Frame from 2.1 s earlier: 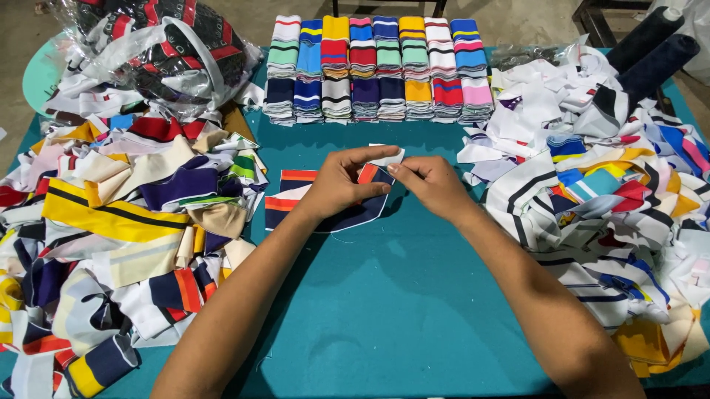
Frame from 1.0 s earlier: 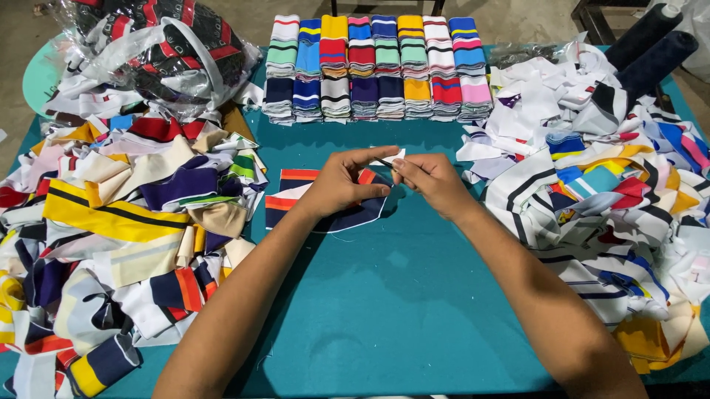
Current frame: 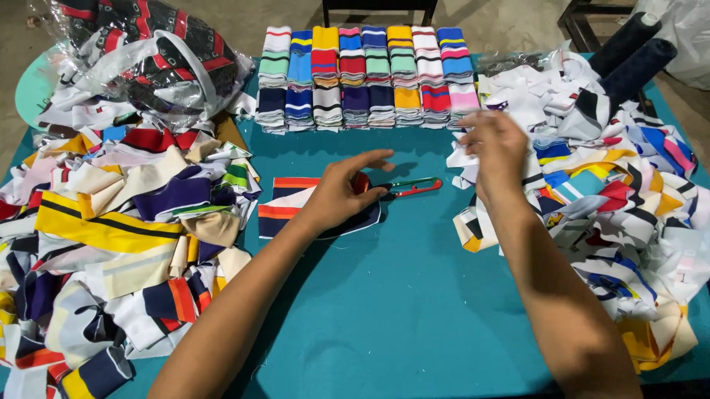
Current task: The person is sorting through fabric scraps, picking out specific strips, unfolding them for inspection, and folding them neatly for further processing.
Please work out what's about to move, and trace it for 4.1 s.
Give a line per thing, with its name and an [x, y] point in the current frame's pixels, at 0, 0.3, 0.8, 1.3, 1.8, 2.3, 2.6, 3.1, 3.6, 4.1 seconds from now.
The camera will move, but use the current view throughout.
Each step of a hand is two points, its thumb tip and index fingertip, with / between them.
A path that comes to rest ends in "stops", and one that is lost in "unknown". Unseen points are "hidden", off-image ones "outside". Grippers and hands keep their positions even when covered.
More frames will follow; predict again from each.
navy and orange striped fabric strip with white backing: [346, 221] [354, 212] [354, 197] [341, 193] [406, 200] [438, 156] [397, 200] [387, 169] [347, 174] [345, 231]
left hand: [381, 193]/[392, 152] [390, 172]/[398, 154] [355, 139]/[357, 128] [228, 124]/[231, 112] [351, 217]/[367, 179] [366, 245]/[380, 238] [397, 224]/[401, 180] [370, 161]/[374, 158] [249, 80]/[253, 80] [292, 109]/[292, 106]
right hand: [475, 119]/[472, 113] [453, 120]/[473, 111] [360, 217]/[351, 220] [418, 249]/[395, 253] [407, 198]/[370, 174] [437, 139]/[425, 104] [406, 162]/[383, 174] [394, 175]/[388, 204] [365, 245]/[357, 239] [397, 251]/[368, 243]

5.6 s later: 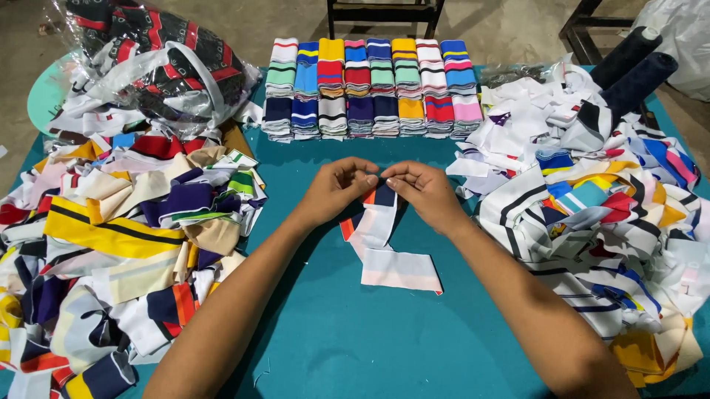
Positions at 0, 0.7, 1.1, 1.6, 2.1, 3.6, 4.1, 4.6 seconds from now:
left hand: [375, 179]/[378, 170] [373, 174]/[375, 173] [374, 179]/[374, 184] [373, 179]/[371, 188] [378, 185]/[375, 183] [376, 181]/[381, 168] [376, 186]/[380, 170] [378, 186]/[378, 177]
right hand: [389, 177]/[382, 172] [387, 183]/[381, 184] [388, 175]/[384, 185] [389, 176]/[389, 196] [385, 182]/[380, 180] [393, 175]/[381, 163] [388, 177]/[381, 176] [391, 174]/[381, 169]

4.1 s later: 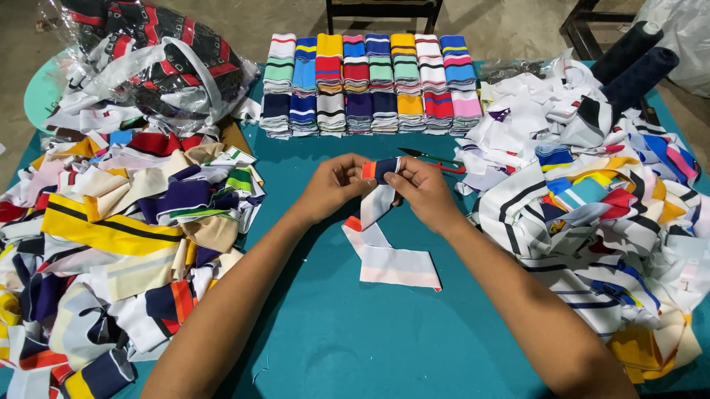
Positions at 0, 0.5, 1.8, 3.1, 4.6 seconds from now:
navy and orange striped fabric strip with white backing: [372, 219] [371, 218] [368, 200] [380, 208] [366, 222]
left hand: [375, 184]/[379, 167] [377, 183]/[378, 174] [344, 145]/[340, 138] [390, 237]/[402, 232] [377, 176]/[383, 163]
right hand: [388, 174]/[381, 173] [391, 171]/[380, 167] [360, 225]/[354, 219] [425, 143]/[425, 138] [400, 164]/[390, 155]

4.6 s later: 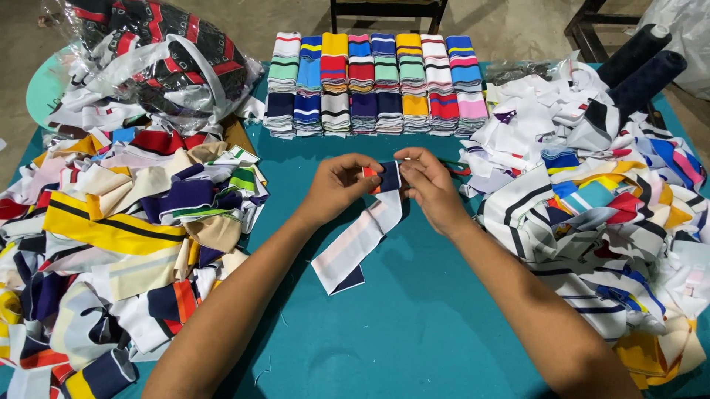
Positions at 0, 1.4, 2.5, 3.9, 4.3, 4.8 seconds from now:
navy and orange striped fabric strip with white backing: [369, 225] [375, 215] [374, 214] [369, 214] [374, 207] [377, 205]
left hand: [381, 179]/[387, 165] [386, 183]/[383, 178] [385, 180]/[386, 159] [384, 176]/[386, 163] [379, 174]/[376, 141] [380, 180]/[383, 171]
right hand: [404, 166]/[394, 157] [391, 173]/[385, 172] [395, 173]/[388, 172] [388, 179]/[394, 142] [391, 175]/[382, 170] [389, 178]/[385, 170]

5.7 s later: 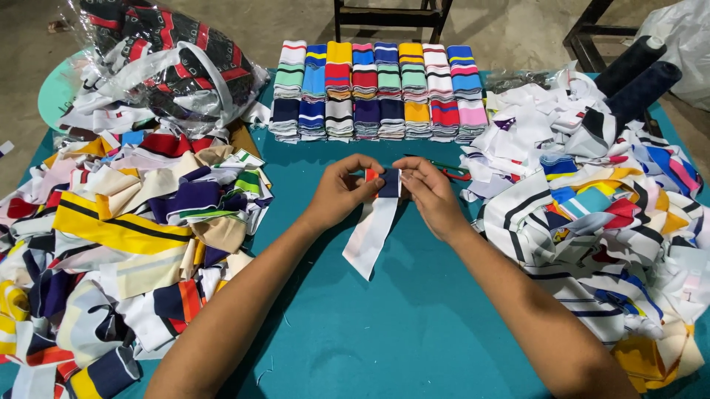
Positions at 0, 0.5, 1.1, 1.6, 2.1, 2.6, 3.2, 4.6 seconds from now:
navy and orange striped fabric strip with white backing: [378, 208] [381, 208] [383, 203] [379, 207] [382, 204] [380, 204] [383, 198] [387, 191]
left hand: [380, 184]/[383, 169] [386, 181]/[388, 176] [388, 186]/[388, 180] [369, 178]/[386, 174] [384, 183]/[386, 168] [380, 171]/[382, 184] [390, 186]/[389, 178] [386, 185]/[382, 160]
right hand: [404, 176]/[391, 166] [395, 179]/[387, 168] [393, 179]/[387, 175] [402, 185]/[389, 175] [399, 181]/[391, 170] [384, 191]/[381, 189] [391, 180]/[385, 178] [391, 187]/[389, 177]

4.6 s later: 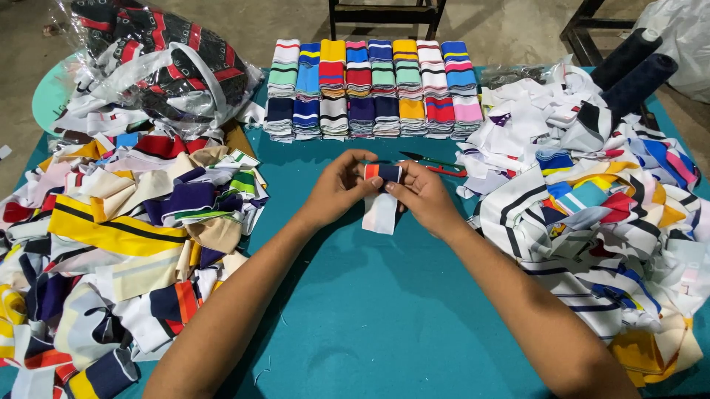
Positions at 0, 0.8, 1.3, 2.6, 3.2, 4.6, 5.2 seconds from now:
navy and orange striped fabric strip with white backing: [383, 188] [381, 186] [379, 184] [376, 176] [346, 136] [339, 113] [336, 112]
left hand: [381, 183]/[376, 158] [378, 176]/[381, 172] [374, 182]/[373, 163] [371, 171]/[371, 153] [343, 134]/[338, 133] [332, 127]/[344, 120] [349, 153]/[358, 142]
right hand: [387, 185]/[384, 175] [386, 185]/[381, 175] [399, 176]/[385, 163] [386, 183]/[381, 172] [390, 182]/[387, 177] [388, 187]/[384, 180] [396, 194]/[389, 190]

